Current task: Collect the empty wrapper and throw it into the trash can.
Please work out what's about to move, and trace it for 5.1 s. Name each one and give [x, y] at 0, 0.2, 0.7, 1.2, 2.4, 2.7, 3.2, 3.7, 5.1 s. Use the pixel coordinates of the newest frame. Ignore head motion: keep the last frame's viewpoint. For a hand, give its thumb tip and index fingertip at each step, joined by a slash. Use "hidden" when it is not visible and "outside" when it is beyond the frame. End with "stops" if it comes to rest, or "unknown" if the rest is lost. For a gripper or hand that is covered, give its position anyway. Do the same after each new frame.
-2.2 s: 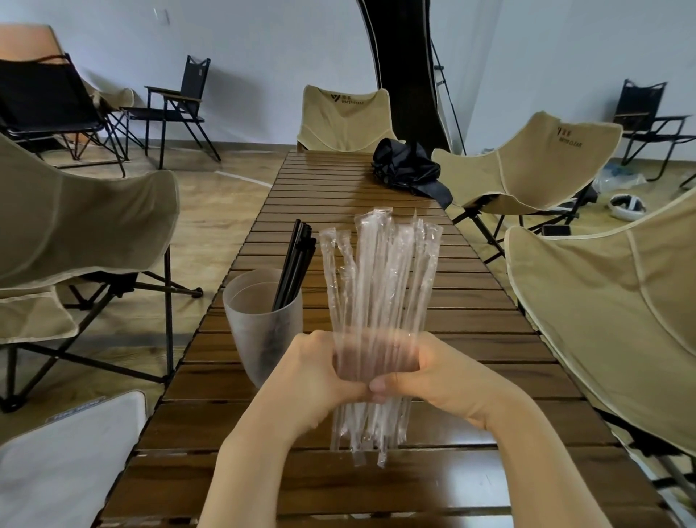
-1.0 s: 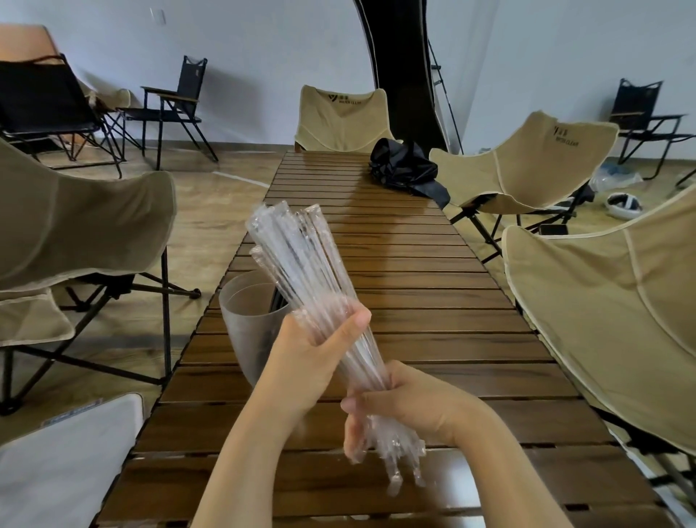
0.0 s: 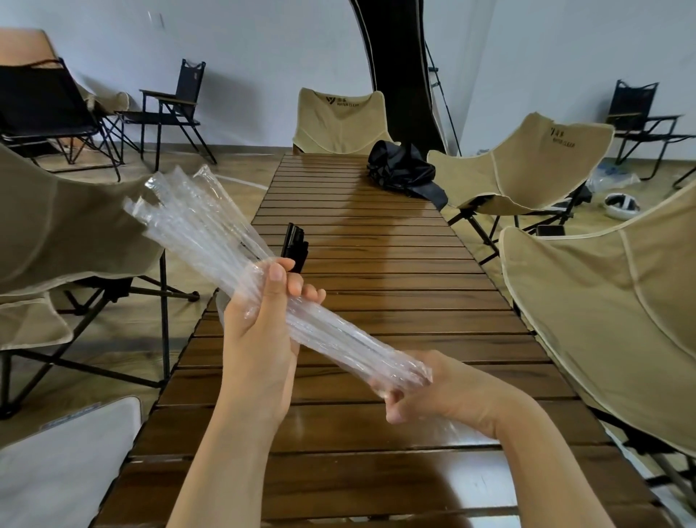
bundle of clear plastic straw wrappers: [277, 299] [255, 296] [281, 315] [284, 316] [269, 304] [215, 293] [222, 298] [295, 305] [296, 301]
single clear straw wrapper: hidden hidden [407, 364] [408, 285] hidden hidden hidden hidden hidden
single clear straw wrapper: hidden hidden hidden hidden hidden [400, 362] [398, 294] [378, 268] hidden
left hand: [278, 265]/[295, 265] [260, 262]/[276, 265] [301, 278]/[317, 287] [302, 280]/[319, 290] [275, 264]/[301, 276] [219, 263]/[242, 274] [256, 264]/[269, 293] [355, 291]/[322, 248] [320, 269]/[345, 301]
right hand: [384, 417]/[371, 386] [392, 423]/[379, 371] [453, 335]/[434, 346] [404, 326]/[381, 338] [381, 408]/[370, 396] [430, 377]/[408, 378] [456, 301]/[434, 328] [397, 302]/[365, 279] [379, 366]/[346, 332]

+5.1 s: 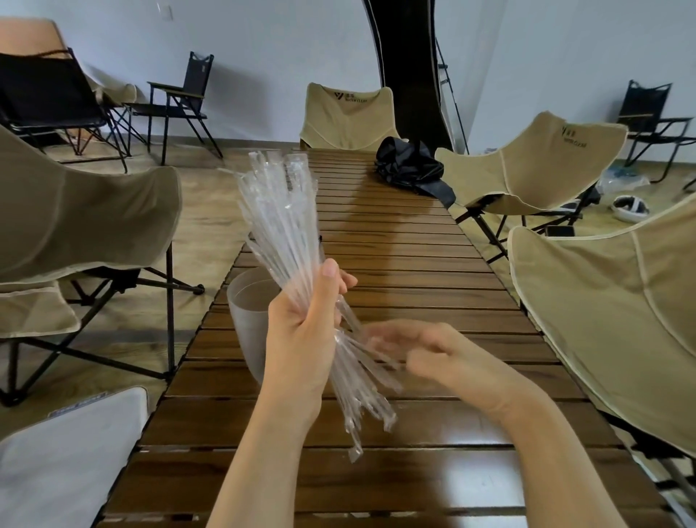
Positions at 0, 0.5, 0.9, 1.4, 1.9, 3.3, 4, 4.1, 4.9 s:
bundle of clear plastic straw wrappers: [310, 294] [326, 311] [329, 326] [385, 360] [391, 351] [387, 386] [368, 403] [362, 400] [303, 387]
left hand: [335, 262]/[359, 295] [330, 264]/[346, 270] [301, 262]/[331, 274] [385, 359]/[389, 333] [362, 331]/[392, 314] [410, 453]/[397, 331] [354, 407]/[352, 384] [345, 404]/[341, 379] [276, 415]/[282, 347]
right hand: [390, 362]/[357, 327] [347, 375]/[351, 392] [377, 389]/[388, 409] [388, 382]/[387, 404] [396, 364]/[377, 401] [403, 434]/[380, 393] [385, 437]/[367, 404] [379, 429]/[369, 407] [312, 421]/[309, 414]

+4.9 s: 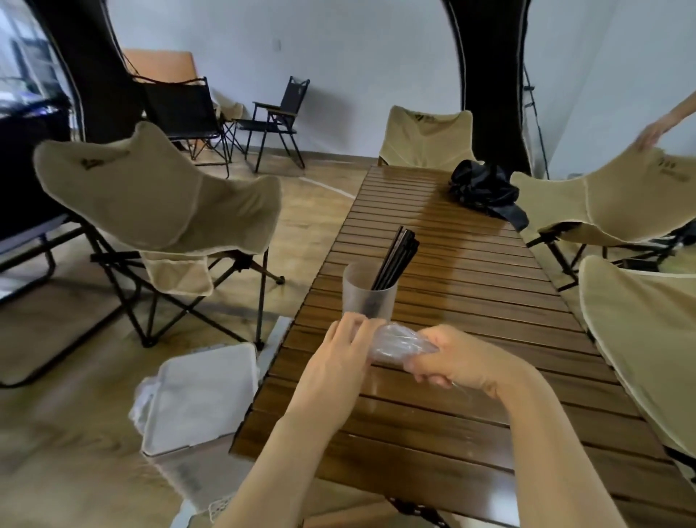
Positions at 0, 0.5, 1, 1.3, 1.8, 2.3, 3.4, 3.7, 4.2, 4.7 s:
bundle of clear plastic straw wrappers: [397, 344] [310, 330] [200, 334] [151, 345] [198, 380] [204, 399] [165, 388] stops
left hand: [374, 361]/[384, 314] [304, 345]/[314, 309] [194, 356]/[206, 321] [155, 367]/[165, 323] [185, 395]/[193, 374] [195, 399]/[205, 379] [150, 354]/[170, 324] [141, 343]/[165, 312] [145, 304]/[150, 296] [142, 345]/[155, 342]
right hand: [402, 367]/[400, 362] [327, 352]/[326, 348] [223, 350]/[220, 340] [177, 356]/[176, 345] [224, 384]/[231, 378] [229, 400]/[225, 399] [225, 339]/[226, 335] [237, 328]/[226, 310] [226, 301]/[219, 283] [245, 317]/[240, 311]

